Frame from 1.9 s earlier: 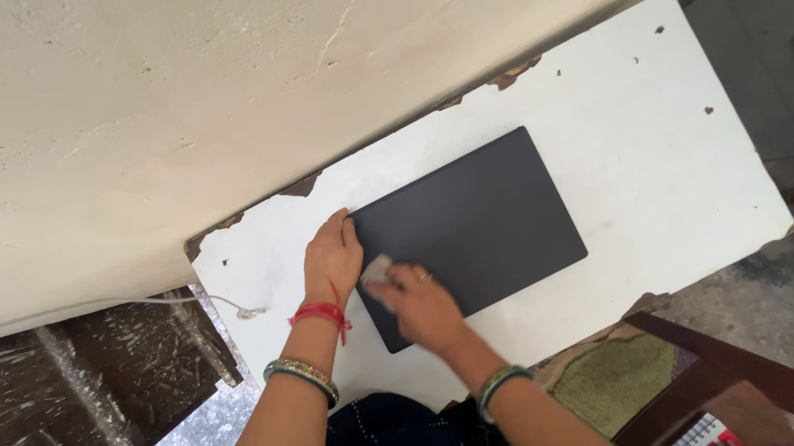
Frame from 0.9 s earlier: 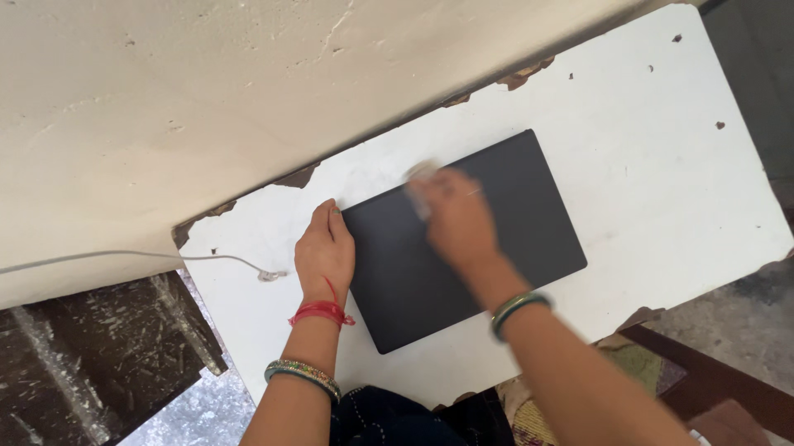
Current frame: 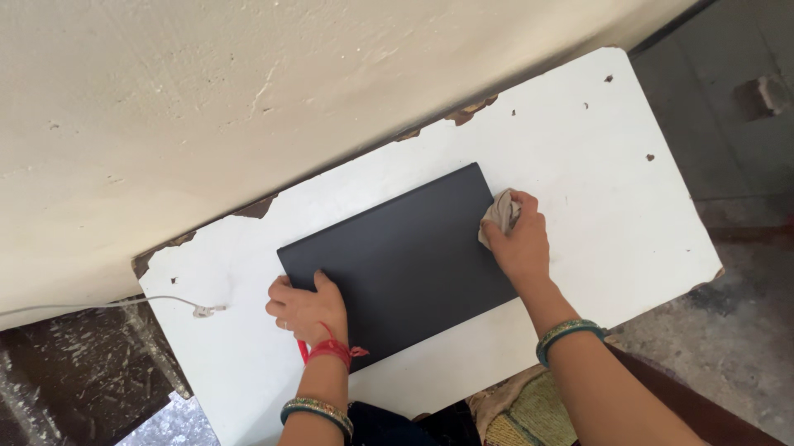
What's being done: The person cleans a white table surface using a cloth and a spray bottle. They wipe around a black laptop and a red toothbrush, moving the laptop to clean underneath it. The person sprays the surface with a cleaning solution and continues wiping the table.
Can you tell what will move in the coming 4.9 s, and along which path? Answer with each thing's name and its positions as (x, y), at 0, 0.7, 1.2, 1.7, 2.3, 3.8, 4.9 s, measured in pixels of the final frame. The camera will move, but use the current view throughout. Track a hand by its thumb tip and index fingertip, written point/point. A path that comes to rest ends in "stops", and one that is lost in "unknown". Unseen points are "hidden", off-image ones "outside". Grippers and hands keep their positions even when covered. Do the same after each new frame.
beige cloth: (499, 216) (572, 237) (629, 252) (636, 248) (652, 249) (679, 265) (679, 265)
left hand: (321, 276)/(280, 281) (437, 280)/(413, 218) (463, 275)/(443, 212) (531, 224)/(550, 170) (535, 225)/(551, 173) outside outside
right hand: (485, 222)/(517, 192) (571, 258)/(565, 226) (605, 273)/(619, 243) (611, 280)/(626, 252) (620, 283)/(632, 253) outside outside

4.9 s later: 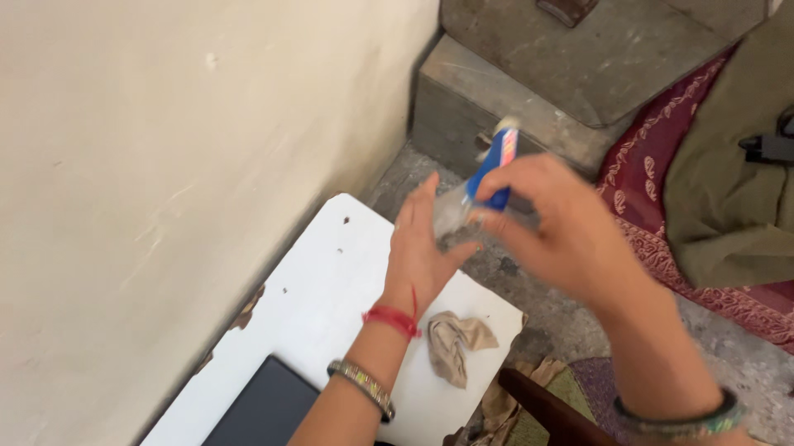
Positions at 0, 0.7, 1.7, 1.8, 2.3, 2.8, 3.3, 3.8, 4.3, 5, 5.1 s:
clear spray bottle with blue nozzle: (469, 198) (425, 396) outside outside outside outside outside outside outside (159, 429) (166, 414)
left hand: (474, 248)/(434, 177) outside/(411, 398) (344, 443)/(312, 402) (343, 444)/(311, 403) (344, 441)/(314, 404) (351, 436)/(322, 399) (354, 435)/(328, 400) outside/(342, 424) outside (209, 409)/(174, 393) (214, 398)/(175, 387)
right hand: (481, 221)/(487, 190) (382, 425)/(389, 366) (375, 429)/(390, 419) (378, 425)/(394, 422) (374, 425)/(393, 417) (381, 417)/(402, 410) (407, 408)/(430, 413) outside/(413, 426) outside (365, 432)/(380, 398) (390, 401)/(405, 370)

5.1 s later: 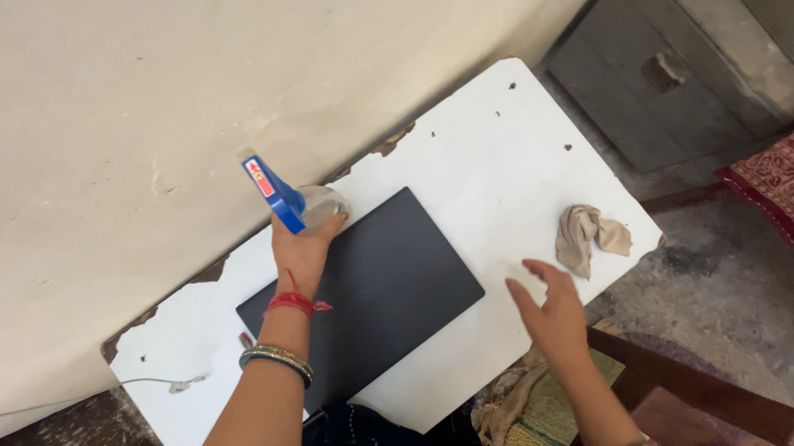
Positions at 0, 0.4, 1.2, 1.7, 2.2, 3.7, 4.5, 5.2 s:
beige cloth: (587, 235) (587, 229) (570, 165) (494, 227) (597, 264) (519, 155) (470, 160) (579, 137)
left hand: (343, 214)/(304, 193) (346, 219)/(301, 200) (449, 229)/(422, 161) (447, 229)/(415, 161) (440, 231)/(414, 164) (455, 220)/(426, 150) (451, 219)/(426, 142) (453, 219)/(429, 144)
right hand: (510, 283)/(528, 263) (566, 246)/(588, 216) (563, 184)/(567, 162) (494, 249)/(489, 225) (587, 264)/(593, 261) (516, 178)/(518, 148) (463, 184)/(463, 155) (576, 154)/(585, 128)

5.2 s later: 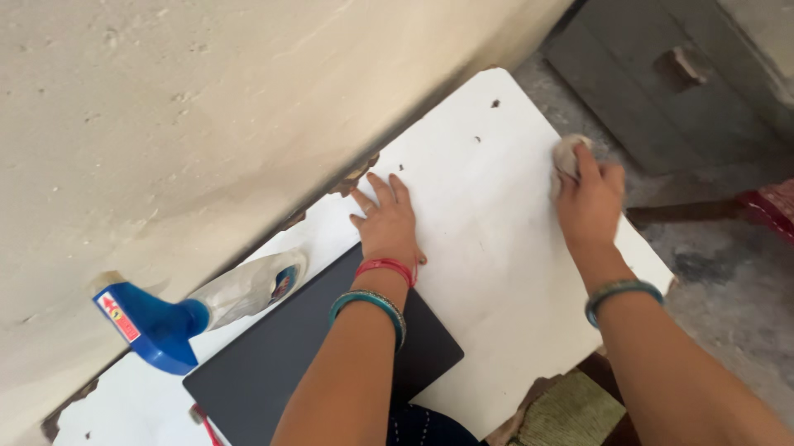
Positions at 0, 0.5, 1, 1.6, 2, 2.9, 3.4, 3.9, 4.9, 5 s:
beige cloth: (569, 160) (533, 291) (477, 168) (476, 271) (464, 161) (531, 245) (499, 158) (475, 232) (510, 123) (505, 124)
left hand: (420, 261)/(390, 175) (421, 264)/(388, 176) (421, 262)/(385, 175) (415, 262)/(381, 176) (417, 264)/(382, 178) (420, 249)/(403, 169) stops
right hand: (566, 177)/(578, 147) (520, 303)/(538, 281) (476, 194)/(480, 155) (471, 293)/(484, 265) (465, 187)/(468, 151) (513, 264)/(544, 232) (492, 187)/(503, 150) (471, 256)/(479, 221) (518, 157)/(518, 123) (512, 158)/(511, 125)

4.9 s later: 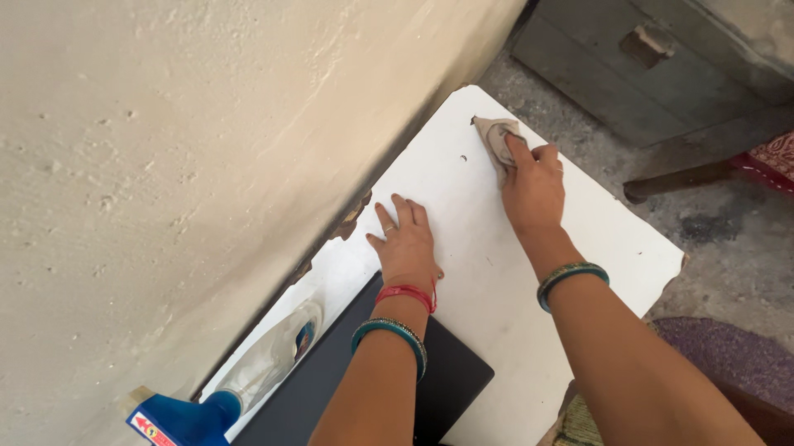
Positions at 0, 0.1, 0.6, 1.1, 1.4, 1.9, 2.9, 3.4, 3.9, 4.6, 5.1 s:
beige cloth: (499, 140) (494, 141) (419, 186) (527, 115) (476, 97) (456, 185) (506, 344) (671, 248) (491, 323) (458, 254) (524, 194)
left hand: (436, 275)/(407, 202) (436, 276)/(407, 202) (435, 277)/(411, 207) (431, 272)/(407, 200) (434, 275)/(407, 200) (434, 275)/(407, 201) (470, 331)/(461, 259) (473, 343)/(456, 263) (466, 342)/(449, 266) (454, 320)/(448, 266) (458, 327)/(445, 267)
right hand: (513, 170)/(506, 138) (507, 172)/(500, 141) (443, 210)/(424, 184) (526, 139)/(528, 107) (484, 126)/(475, 98) (466, 219)/(458, 186) (525, 378)/(505, 346) (667, 274)/(672, 240) (515, 354)/(492, 331) (479, 289)/(463, 261) (525, 215)/(525, 189)

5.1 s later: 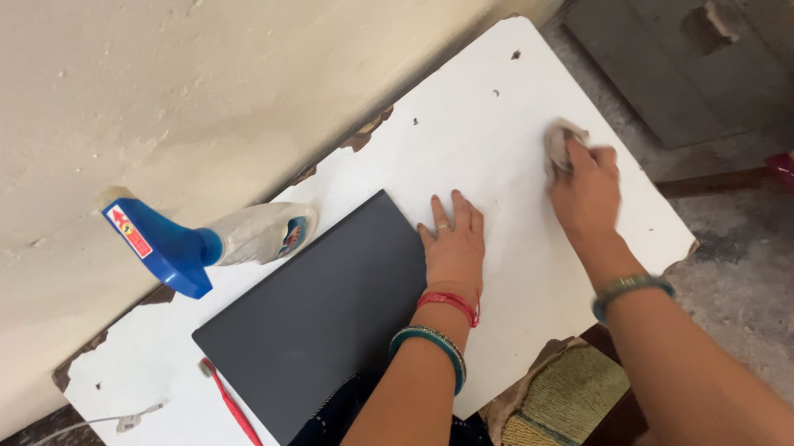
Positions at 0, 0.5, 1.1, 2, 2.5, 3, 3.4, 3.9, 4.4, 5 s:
beige cloth: (563, 146) (411, 141) (608, 197) (471, 132) (638, 227) (448, 164) (542, 134) (578, 238) (448, 111) (658, 195)
left hand: (463, 268)/(465, 203) (424, 235)/(423, 196) (439, 244)/(412, 169) (425, 224)/(411, 171) (428, 224)/(412, 171) (424, 205)/(410, 165) (426, 225)/(412, 172) (426, 213)/(415, 164) (428, 207)/(419, 157) (426, 214)/(417, 155)
right hand: (559, 168)/(566, 142) (440, 161)/(410, 141) (603, 225)/(615, 197) (484, 165)/(477, 125) (623, 243)/(653, 217) (458, 201)/(453, 163) (536, 171)/(548, 132) (558, 260)/(588, 230) (467, 144)/(452, 105) (647, 216)/(670, 189)

